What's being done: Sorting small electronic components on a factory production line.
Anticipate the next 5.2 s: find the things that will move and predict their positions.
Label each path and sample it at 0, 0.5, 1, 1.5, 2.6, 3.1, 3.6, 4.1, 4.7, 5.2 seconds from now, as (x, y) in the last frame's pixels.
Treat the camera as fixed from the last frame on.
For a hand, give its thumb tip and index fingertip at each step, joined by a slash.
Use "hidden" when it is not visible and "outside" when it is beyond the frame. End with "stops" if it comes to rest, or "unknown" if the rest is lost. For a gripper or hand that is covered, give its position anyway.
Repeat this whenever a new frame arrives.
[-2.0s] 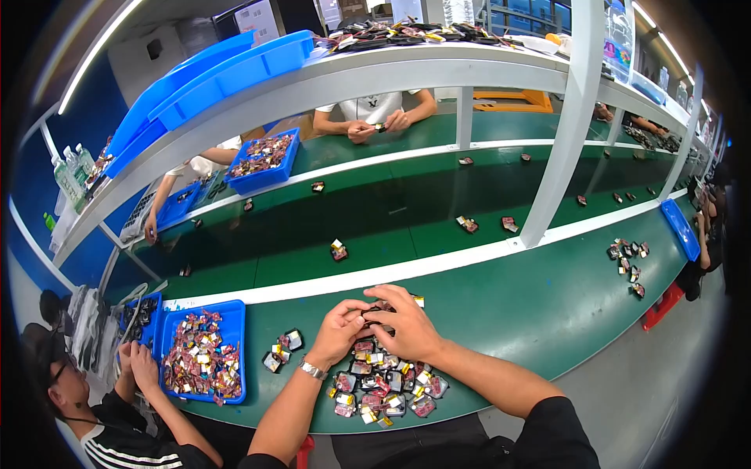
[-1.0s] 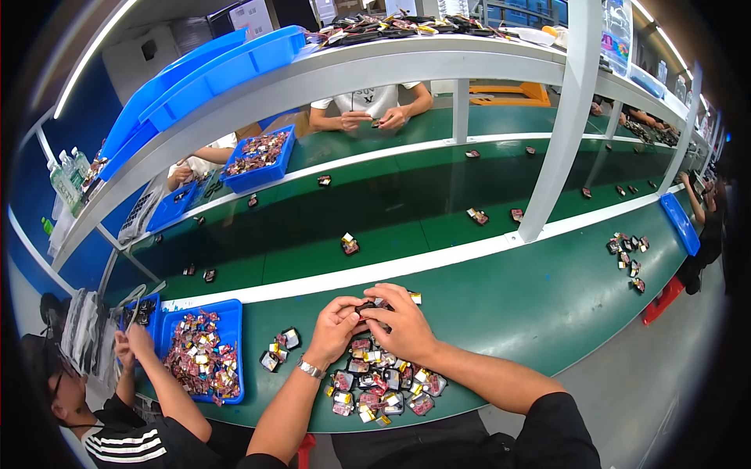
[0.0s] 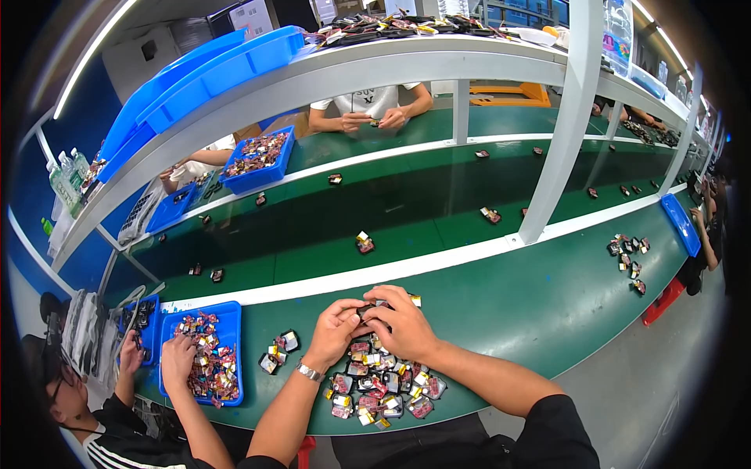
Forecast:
black module with red circuit board: (368, 313) (372, 311) (375, 311) (381, 307) (382, 305) (375, 308) (364, 314) (355, 306) (401, 265) (431, 237)
black module with red circuit board: (365, 244) (365, 244) (365, 244) (365, 244) (365, 244) (365, 244) (365, 244) (365, 244) (365, 244) (454, 225)
left hand: (357, 315)/(362, 304) (360, 316)/(364, 304) (360, 317)/(364, 304) (353, 318)/(355, 306) (354, 317)/(357, 306) (361, 314)/(364, 301) (365, 315)/(370, 302) (359, 309)/(362, 295) (336, 301)/(336, 290) (338, 300)/(341, 293)
right hand: (375, 323)/(371, 316) (374, 322)/(370, 314) (374, 321)/(368, 313) (367, 323)/(362, 316) (372, 326)/(366, 315) (376, 319)/(375, 311) (377, 316)/(375, 309) (371, 317)/(367, 304) (387, 246)/(395, 230) (432, 230)/(449, 216)

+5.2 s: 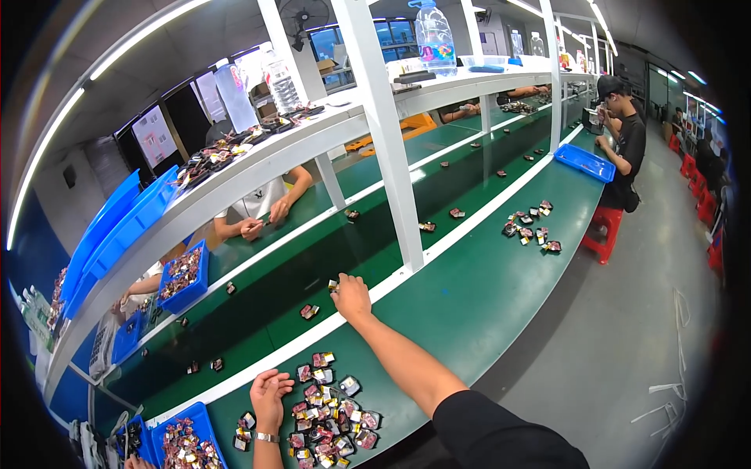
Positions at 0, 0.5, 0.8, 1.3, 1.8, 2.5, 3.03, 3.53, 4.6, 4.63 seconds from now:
black module with red circuit board: (336, 286) (273, 375) (263, 364) (241, 356) (223, 383) (230, 384) (238, 381) (247, 382) (260, 379) (261, 379)
black module with red circuit board: (428, 226) (428, 226) (428, 226) (447, 219) (372, 346) (354, 366) stops
left hand: (273, 379)/(273, 373) (279, 381)/(290, 374) (264, 381)/(268, 369) (274, 385)/(264, 362) (277, 375)/(275, 362) (288, 380)/(285, 364) (288, 382)/(285, 366) (293, 384)/(291, 367) stops
right hand: (332, 295)/(340, 277) (317, 385)/(301, 360) (444, 237)/(450, 223) (448, 222)/(455, 210) (391, 349)/(380, 326) (294, 378)/(288, 367) (305, 378)/(298, 374) (303, 381)/(298, 377) (298, 385)/(296, 381) (298, 385)/(295, 380)

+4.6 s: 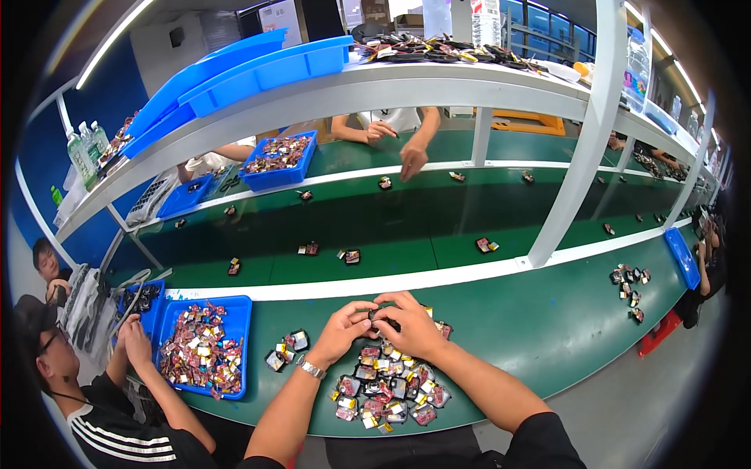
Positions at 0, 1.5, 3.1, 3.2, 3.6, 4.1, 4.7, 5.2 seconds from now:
black module with red circuit board: (378, 317) (376, 314) hidden hidden (444, 250) stops
black module with red circuit board: (351, 256) (351, 256) (351, 256) (391, 254) (377, 308) (374, 320) stops
left hand: (369, 321)/(375, 308) (366, 315)/(372, 305) (361, 307)/(364, 301) (361, 308)/(364, 301) (358, 301)/(369, 299) (370, 317)/(378, 303) (373, 323)/(380, 305) (368, 316)/(377, 306)
right hand: (380, 326)/(380, 320) (380, 321)/(378, 313) (420, 244)/(434, 236) (409, 250)/(426, 239) (397, 312)/(393, 289) (389, 330)/(382, 318) (382, 326)/(382, 321) (378, 325)/(376, 318)

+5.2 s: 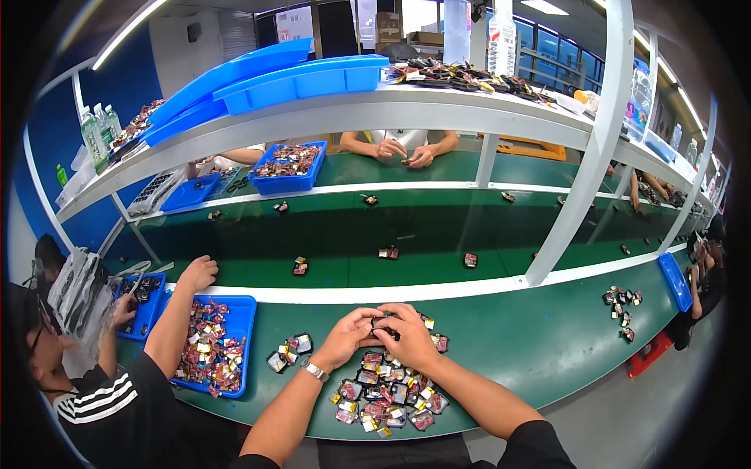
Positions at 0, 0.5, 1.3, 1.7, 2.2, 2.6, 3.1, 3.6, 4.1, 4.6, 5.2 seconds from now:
black module with red circuit board: (381, 325) (385, 324) (401, 316) (399, 316) (403, 316) (428, 274) (486, 263) stops
black module with red circuit board: (390, 253) (390, 253) (390, 253) (390, 253) (390, 253) (390, 253) (436, 250) (398, 296) (374, 329) (380, 323) (385, 324)
left hand: (372, 324)/(381, 315) (372, 324)/(379, 315) (367, 322)/(373, 313) (370, 321)/(375, 312) (369, 319)/(375, 310) (365, 313)/(370, 299) (369, 317)/(375, 306) (368, 317)/(377, 309) (375, 323)/(384, 310) (375, 324)/(383, 311) (373, 325)/(379, 315)
right hand: (381, 333)/(380, 326) (381, 332)/(377, 324) (379, 333)/(372, 321) (381, 331)/(378, 323) (378, 329)/(378, 318) (416, 278)/(420, 265) (434, 255)/(442, 241) (415, 292)/(412, 275) (389, 334)/(384, 322) (388, 331)/(387, 326) (381, 334)/(381, 329)

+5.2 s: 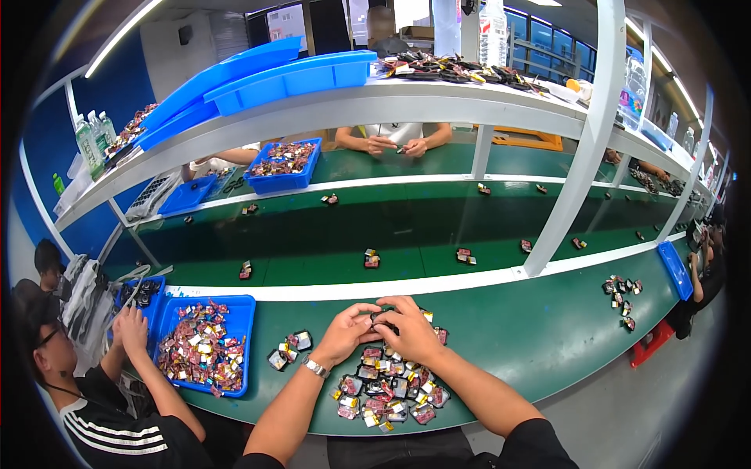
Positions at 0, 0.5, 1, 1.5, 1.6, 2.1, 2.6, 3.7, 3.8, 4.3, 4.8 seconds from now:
black module with red circuit board: (381, 318) (382, 319) (381, 318) (376, 320) (377, 319) (364, 303) (392, 265) stops
black module with red circuit board: (371, 259) (371, 259) (371, 259) (371, 259) (371, 259) (371, 259) hidden (361, 324) (362, 320) (370, 319) (362, 320)
left hand: (372, 320)/(379, 310) (371, 320)/(378, 310) (372, 318)/(378, 308) (371, 318)/(377, 307) (372, 318)/(378, 308) (363, 308)/(366, 294) (364, 310)/(368, 299) (373, 316)/(380, 305) stops
right hand: (381, 328)/(380, 323) (381, 329)/(377, 321) (383, 324)/(378, 316) (381, 321)/(379, 313) (380, 321)/(380, 313) (377, 309)/(376, 295) (390, 260)/(407, 246) (381, 321)/(384, 309) (381, 321)/(383, 308) (386, 321)/(386, 315) (380, 327)/(378, 321)

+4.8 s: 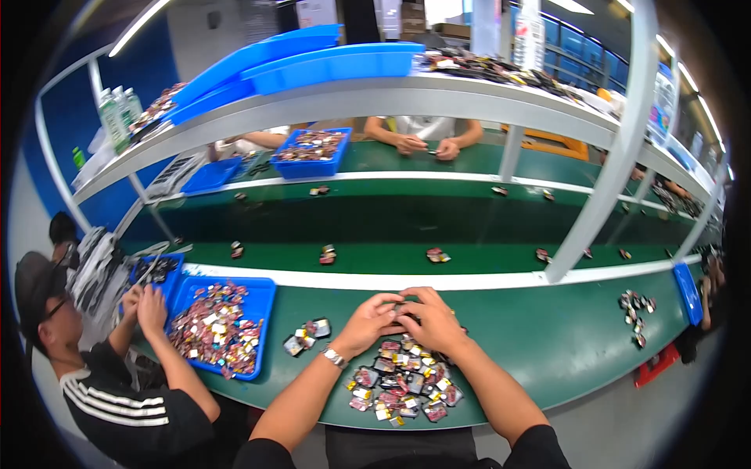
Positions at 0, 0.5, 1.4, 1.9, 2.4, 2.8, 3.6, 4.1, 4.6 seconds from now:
black module with red circuit board: (402, 310) (398, 312) (398, 308) (393, 310) (403, 305) (417, 304) stops

